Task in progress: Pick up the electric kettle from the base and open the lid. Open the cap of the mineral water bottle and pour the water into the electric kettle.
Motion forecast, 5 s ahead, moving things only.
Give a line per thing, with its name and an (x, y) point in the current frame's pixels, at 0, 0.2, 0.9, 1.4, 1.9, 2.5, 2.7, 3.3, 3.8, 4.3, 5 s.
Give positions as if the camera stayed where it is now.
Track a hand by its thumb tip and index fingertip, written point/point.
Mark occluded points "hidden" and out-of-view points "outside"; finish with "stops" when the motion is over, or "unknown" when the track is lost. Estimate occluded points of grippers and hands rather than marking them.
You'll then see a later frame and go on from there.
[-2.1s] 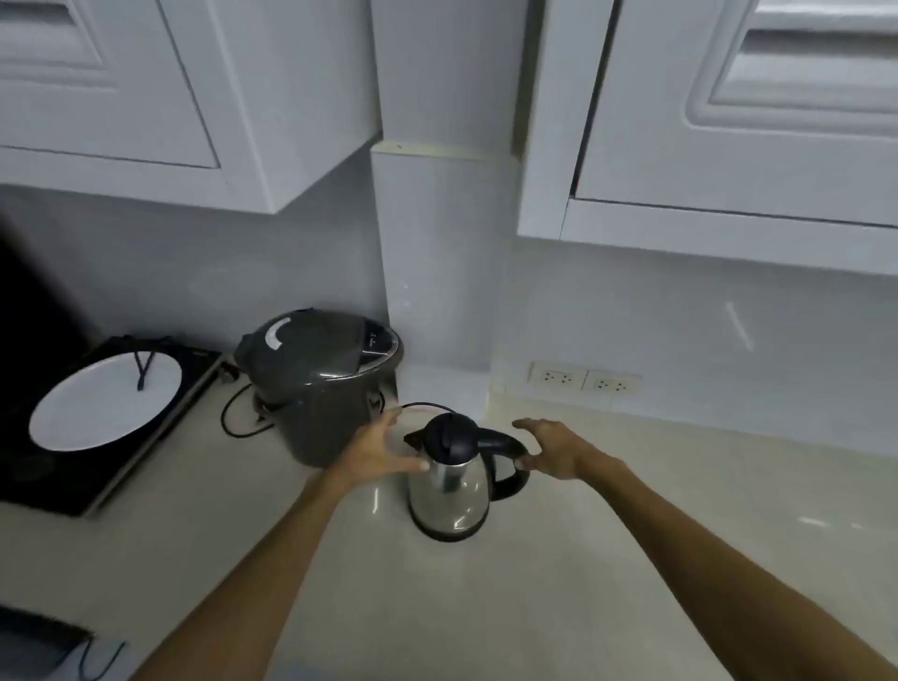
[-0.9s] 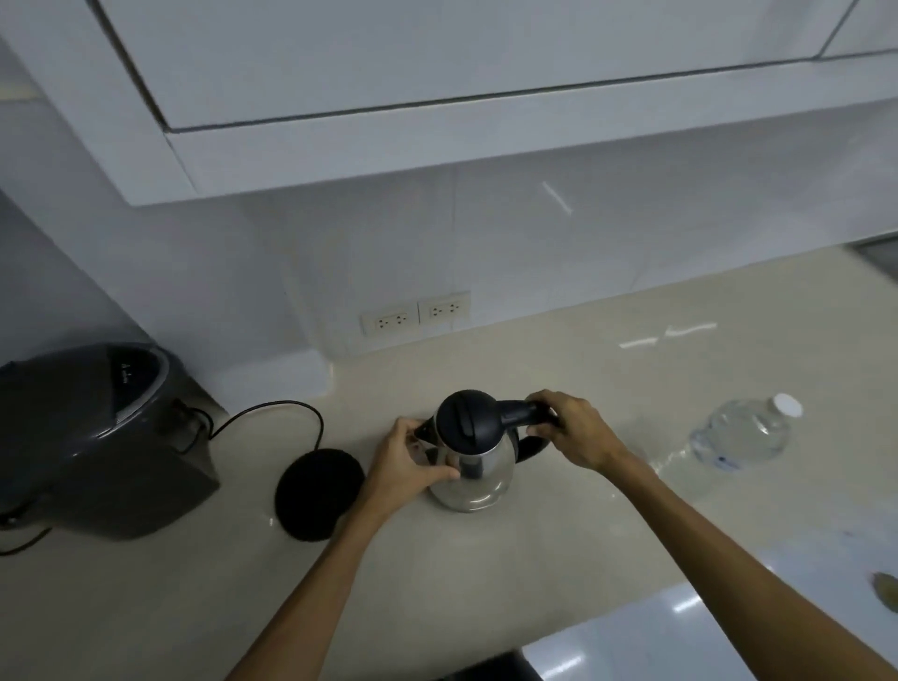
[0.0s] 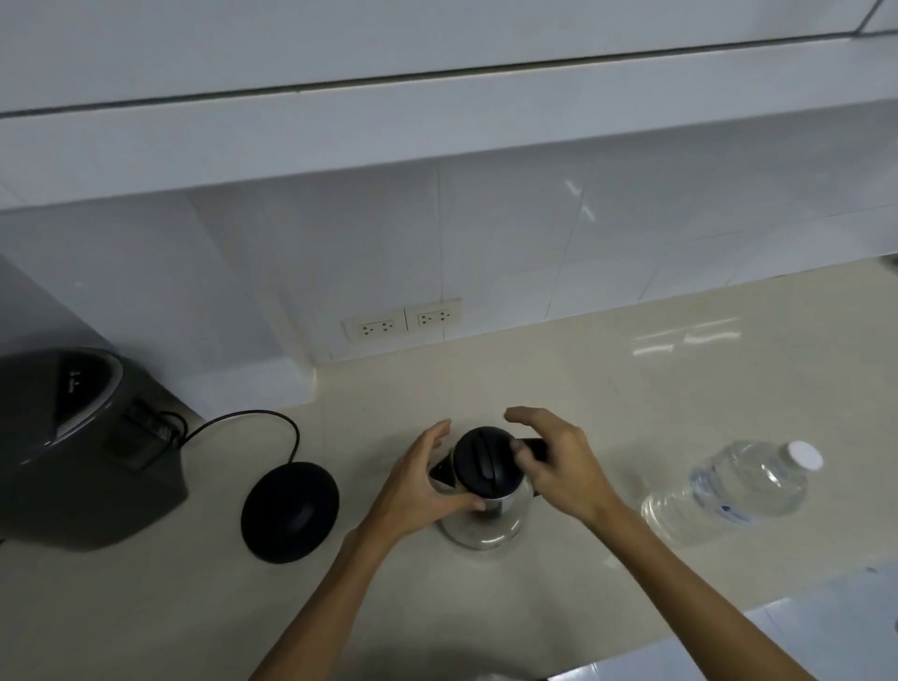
clear plastic water bottle: (727, 494) (727, 494) (727, 494) (727, 494) (727, 494) (740, 494) (730, 494) (736, 494) (735, 494) (729, 489) (694, 513)
white bottle cap: (803, 455) (803, 455) (803, 455) (803, 455) (803, 453) (803, 452) (807, 456) (836, 462) (707, 583) stops
left hand: (487, 510)/(450, 423) (495, 517)/(472, 420) (495, 514)/(479, 430) (487, 510)/(462, 423) (603, 479)/(583, 391) (765, 508)/(744, 436) (764, 511)/(746, 439) (770, 511)/(744, 438) (765, 512)/(741, 438) (759, 520)/(722, 434) (689, 556)/(673, 509)
right hand: (523, 444)/(509, 415) (470, 463)/(473, 423) (487, 432)/(481, 410) (579, 406)/(569, 388) (734, 390)/(732, 375) (776, 450)/(830, 478) (819, 481)/(771, 454) (841, 484)/(824, 442) (707, 595)/(713, 583) (765, 530)/(767, 509) (692, 542)/(703, 494)

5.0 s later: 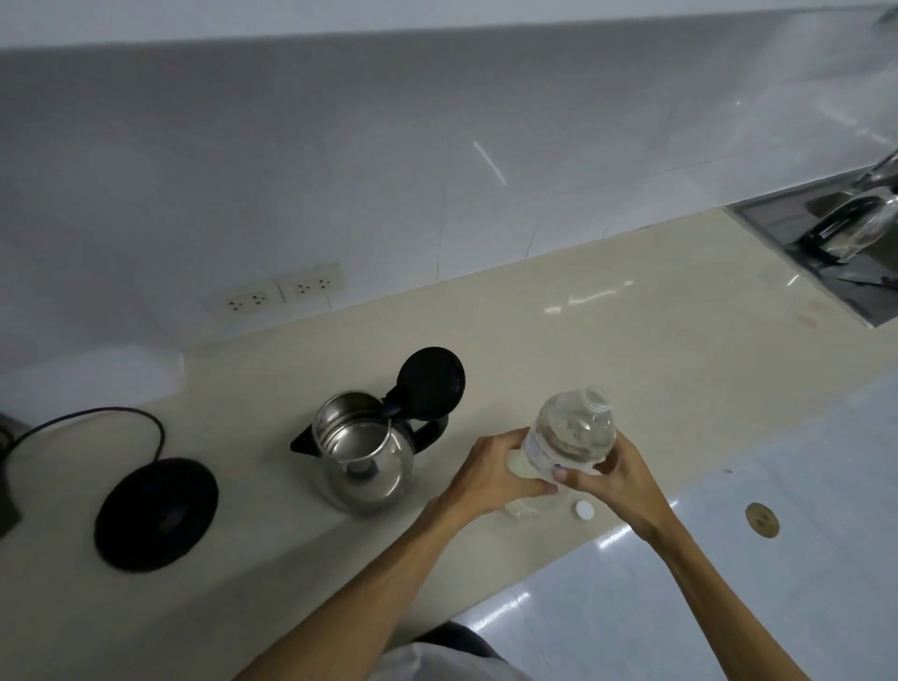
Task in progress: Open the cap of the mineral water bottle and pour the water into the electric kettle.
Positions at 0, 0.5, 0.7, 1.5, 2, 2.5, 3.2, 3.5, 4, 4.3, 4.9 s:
clear plastic water bottle: (560, 448) (431, 533) (402, 565) (405, 617) (414, 616) (418, 607) (420, 607) (423, 613) (432, 618) stops
left hand: (555, 488)/(544, 448) (434, 566)/(419, 525) (409, 571)/(400, 547) (367, 572)/(379, 598) (376, 568)/(388, 595) (378, 559)/(389, 583) (377, 562)/(390, 594) (380, 565)/(394, 595) (385, 567)/(399, 608) stops
right hand: (554, 475)/(565, 429) (413, 527)/(423, 475) (372, 517)/(393, 491) (358, 516)/(378, 518) (360, 511)/(381, 511) (361, 500)/(383, 503) (367, 499)/(390, 501) (367, 503)/(386, 507) (370, 504)/(387, 522) stops

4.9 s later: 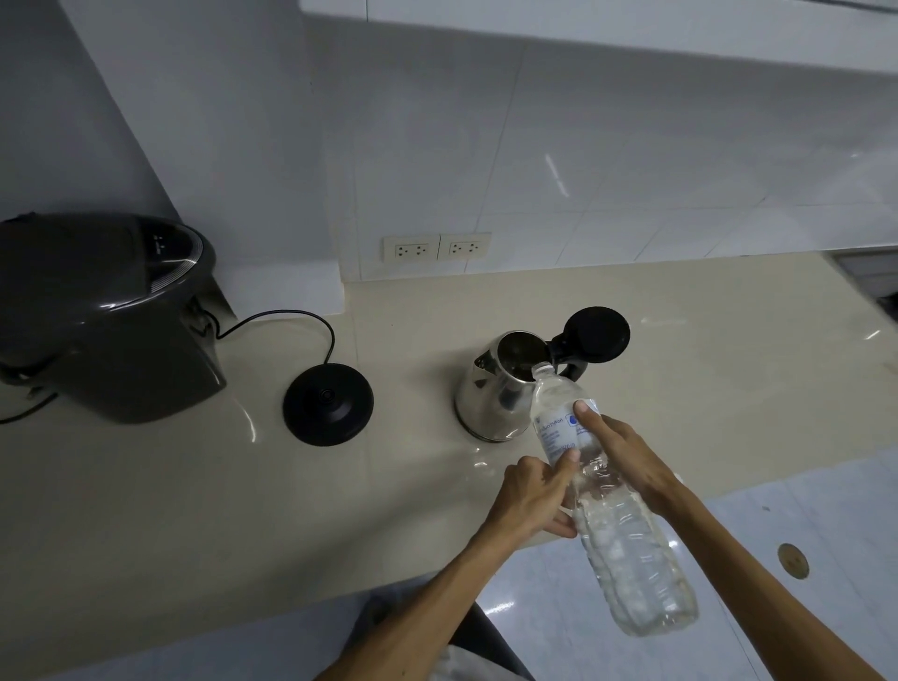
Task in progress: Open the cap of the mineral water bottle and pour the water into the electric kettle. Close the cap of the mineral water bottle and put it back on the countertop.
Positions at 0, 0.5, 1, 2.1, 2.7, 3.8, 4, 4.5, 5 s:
clear plastic water bottle: (606, 500) (605, 497) (594, 486) (675, 387) (678, 406) (688, 399) stops
white bottle cap: (675, 481) (675, 481) (675, 481) (675, 481) (675, 481) (779, 354) (766, 358) (773, 356) (765, 355)
left hand: (574, 453)/(567, 494) (573, 450)/(566, 493) (581, 453)/(572, 482) (694, 405)/(685, 374) (682, 418)/(684, 391) (759, 399)/(741, 350) (763, 396)/(744, 362) (761, 398)/(740, 362) (772, 393)/(733, 354)
right hand: (575, 401)/(561, 432) (574, 400)/(561, 429) (578, 399)/(568, 424) (721, 394)/(729, 358) (720, 414)/(734, 375) (786, 361)/(769, 342) (784, 366)/(757, 352) (762, 349)/(812, 358) (764, 352)/(785, 352)

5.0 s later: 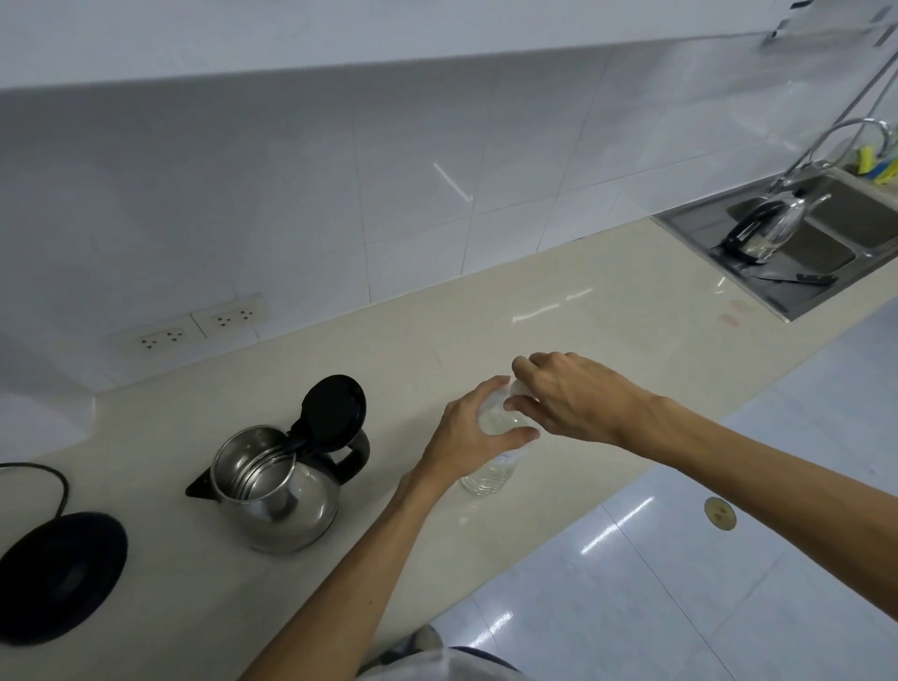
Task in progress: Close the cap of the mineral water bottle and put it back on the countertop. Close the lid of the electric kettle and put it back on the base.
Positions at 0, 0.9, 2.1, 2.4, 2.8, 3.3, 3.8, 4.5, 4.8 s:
steel electric kettle with black lid: (274, 489) (282, 489) (270, 494) (269, 495) (271, 495) (289, 487) (217, 478) outside outside
left hand: (538, 431)/(510, 384) (223, 485)/(172, 432) (241, 511)/(224, 449) (244, 508)/(222, 452) (258, 514)/(226, 450) (255, 515)/(223, 466) (180, 513)/(146, 461) outside outside
right hand: (506, 392)/(533, 384) (335, 412)/(352, 369) (188, 501)/(217, 454) (200, 487)/(218, 449) (203, 456)/(223, 420) (347, 411)/(328, 435) (281, 393)/(261, 418) (25, 422)/(39, 448) (33, 442)/(35, 471)

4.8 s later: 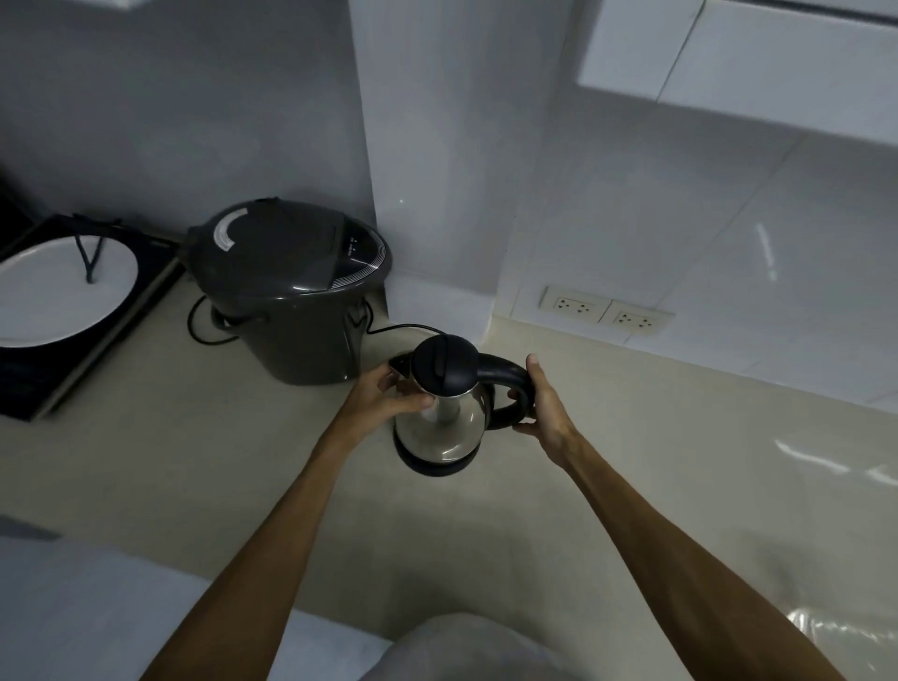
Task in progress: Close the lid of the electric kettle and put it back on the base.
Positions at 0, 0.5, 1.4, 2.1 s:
steel electric kettle with black lid: (442, 403) (441, 415) (440, 418) (448, 437)
left hand: (430, 404)/(423, 374) (426, 423)/(419, 379) (429, 423)/(420, 375) (445, 460)/(412, 418)
right hand: (532, 356)/(504, 370) (526, 369)/(501, 382) (509, 422)/(512, 391) (544, 481)/(565, 438)

